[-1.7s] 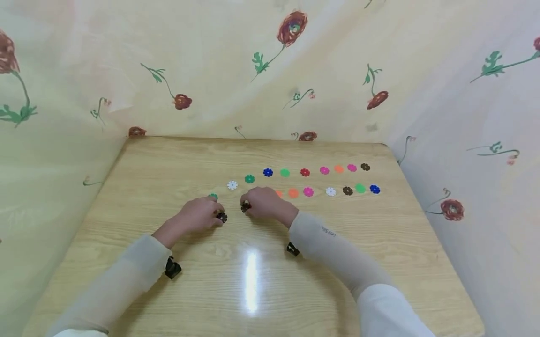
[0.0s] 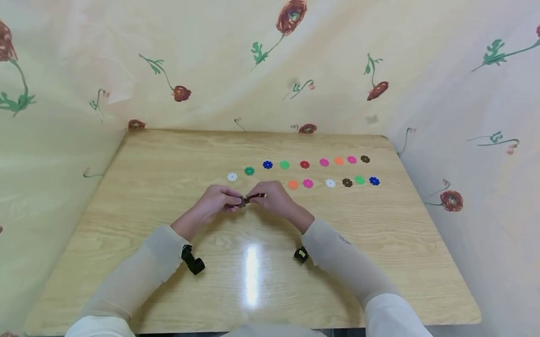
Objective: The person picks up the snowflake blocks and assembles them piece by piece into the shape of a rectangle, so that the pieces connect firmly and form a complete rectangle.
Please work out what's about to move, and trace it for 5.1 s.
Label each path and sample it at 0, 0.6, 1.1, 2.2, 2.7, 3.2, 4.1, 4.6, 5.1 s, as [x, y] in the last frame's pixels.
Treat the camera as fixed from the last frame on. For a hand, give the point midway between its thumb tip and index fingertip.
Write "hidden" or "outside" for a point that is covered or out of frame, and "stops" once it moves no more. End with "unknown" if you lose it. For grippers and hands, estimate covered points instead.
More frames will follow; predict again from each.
dark purple-brown snowflake block: [241, 202] [254, 199] [248, 196] [241, 197] [244, 199] [247, 200] [251, 203] [265, 219] [263, 220]
brown snowflake block: [247, 199] [258, 195] [255, 192] [249, 193] [252, 196] [253, 197] [257, 200] [264, 211] [262, 211]
light green snowflake block: [261, 190] [261, 190] [261, 190] [261, 192] [261, 196] [262, 197] [264, 198] [263, 203] [263, 202]
left hand: [250, 199] [263, 196] [256, 193] [252, 192] [254, 194] [255, 195] [259, 199] [269, 211] [271, 205]
right hand: [257, 199] [267, 194] [271, 188] [269, 189] [268, 191] [268, 193] [270, 194] [268, 197] [287, 181]

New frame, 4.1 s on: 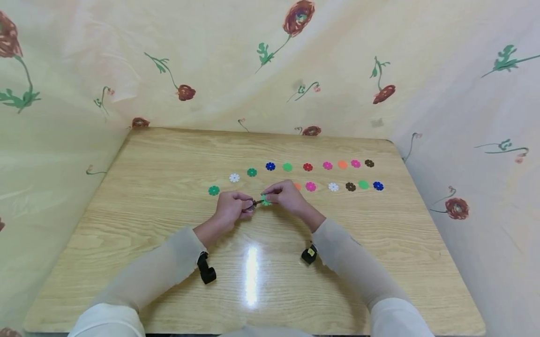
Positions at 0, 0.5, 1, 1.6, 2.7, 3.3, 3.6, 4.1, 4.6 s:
dark purple-brown snowflake block: [252, 205] [266, 222] [264, 223] [264, 223] [264, 221] [261, 224] [259, 224] [260, 228] [264, 226]
brown snowflake block: [258, 202] [266, 213] [264, 213] [263, 214] [265, 213] [262, 215] stops
light green snowflake block: [266, 200] [265, 206] [265, 205] [264, 205] [267, 205] [266, 208] stops
orange snowflake block: hidden hidden [279, 189] [277, 188] [267, 194] [266, 198] [265, 199] [265, 203] [265, 206]
left hand: [261, 201] [270, 213] stops
right hand: [272, 196] [270, 199] [290, 184] [286, 191] [275, 194] [272, 199] [272, 199] [271, 202] [302, 185]

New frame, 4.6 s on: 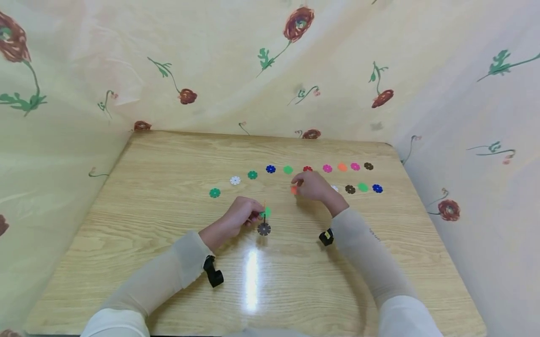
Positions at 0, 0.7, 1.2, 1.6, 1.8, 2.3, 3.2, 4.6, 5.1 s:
dark purple-brown snowflake block: [264, 228] [263, 230] [264, 230] [263, 231] [260, 229] [258, 231] [262, 237] [259, 240] [260, 242]
brown snowflake block: [265, 220] [265, 221] [264, 222] [264, 222] [261, 221] [260, 224] [263, 229] [260, 232] [261, 233]
light green snowflake block: [266, 213] [266, 214] [266, 214] [266, 215] [265, 213] [263, 217] [263, 220] [261, 223] [262, 225]
orange snowflake block: [294, 190] [282, 198] [269, 195] [266, 197] [264, 198] [263, 201] [263, 205] stops
pink snowflake block: [311, 189] [311, 189] [311, 189] [311, 189] [311, 189] [311, 189] [311, 189] [295, 191] [267, 195]
right hand: [302, 187] [292, 192] [277, 190] [274, 193] [273, 194] [273, 196] [273, 199] [302, 191] [276, 195]

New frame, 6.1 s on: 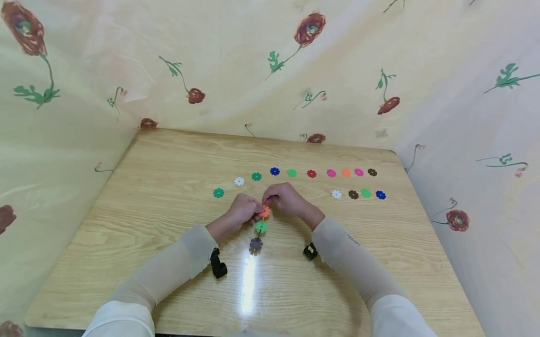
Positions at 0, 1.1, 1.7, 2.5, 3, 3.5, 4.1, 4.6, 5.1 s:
red snowflake block: [311, 173] hidden [310, 174] [282, 190] [269, 197] stops
right hand: [274, 202] [302, 178] [321, 177] [293, 188] [280, 194] stops

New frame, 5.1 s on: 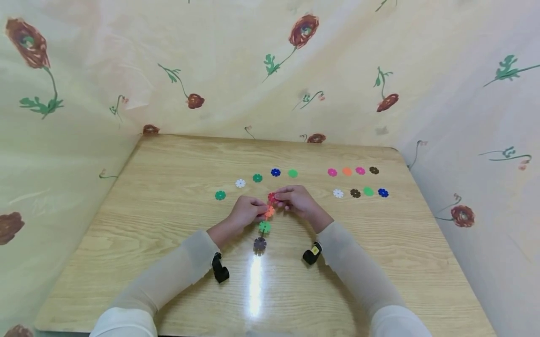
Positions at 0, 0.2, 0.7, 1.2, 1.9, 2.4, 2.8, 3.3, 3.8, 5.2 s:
dark purple-brown snowflake block: [260, 244] [260, 244] [262, 243] [262, 242] [262, 249] [269, 253] [271, 252] [271, 253] [273, 253] [293, 252]
brown snowflake block: [262, 235] [263, 235] [264, 234] [264, 234] [264, 239] [270, 244] [272, 242] [271, 244] [273, 244] [290, 243]
light green snowflake block: [265, 227] [265, 227] [267, 226] [267, 226] [267, 231] [270, 235] [272, 234] [271, 236] [273, 235] [286, 235]
orange snowflake block: [267, 220] [267, 219] [268, 218] [269, 218] [269, 223] [270, 226] [272, 225] [271, 227] [272, 227] [282, 228]
orange snowflake block: [269, 213] [269, 212] [270, 211] [270, 211] [270, 215] [270, 218] [272, 217] [271, 219] [271, 218] [279, 221]
white snowflake block: [338, 193] [338, 193] [338, 193] [338, 193] [338, 193] [337, 192] [336, 192] [287, 199] [279, 201] [279, 202]
right hand: [283, 195] [283, 195] [284, 195] [284, 194] [282, 199] [314, 191] [344, 192] [296, 201] [286, 204] [361, 189]

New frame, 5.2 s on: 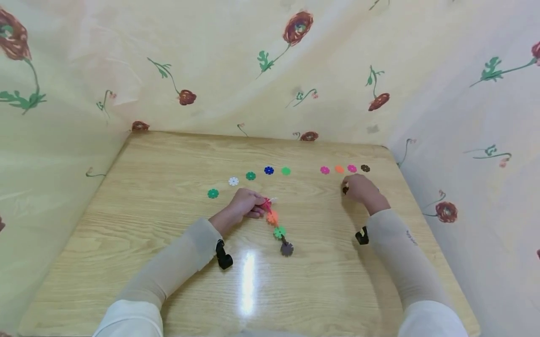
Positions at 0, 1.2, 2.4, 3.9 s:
brown snowflake block: [346, 189] [286, 197] [279, 196] [278, 200]
light green snowflake block: [360, 189] [360, 189] [360, 189] [303, 196]
right hand: [353, 186] [293, 194] [287, 195] [313, 196]

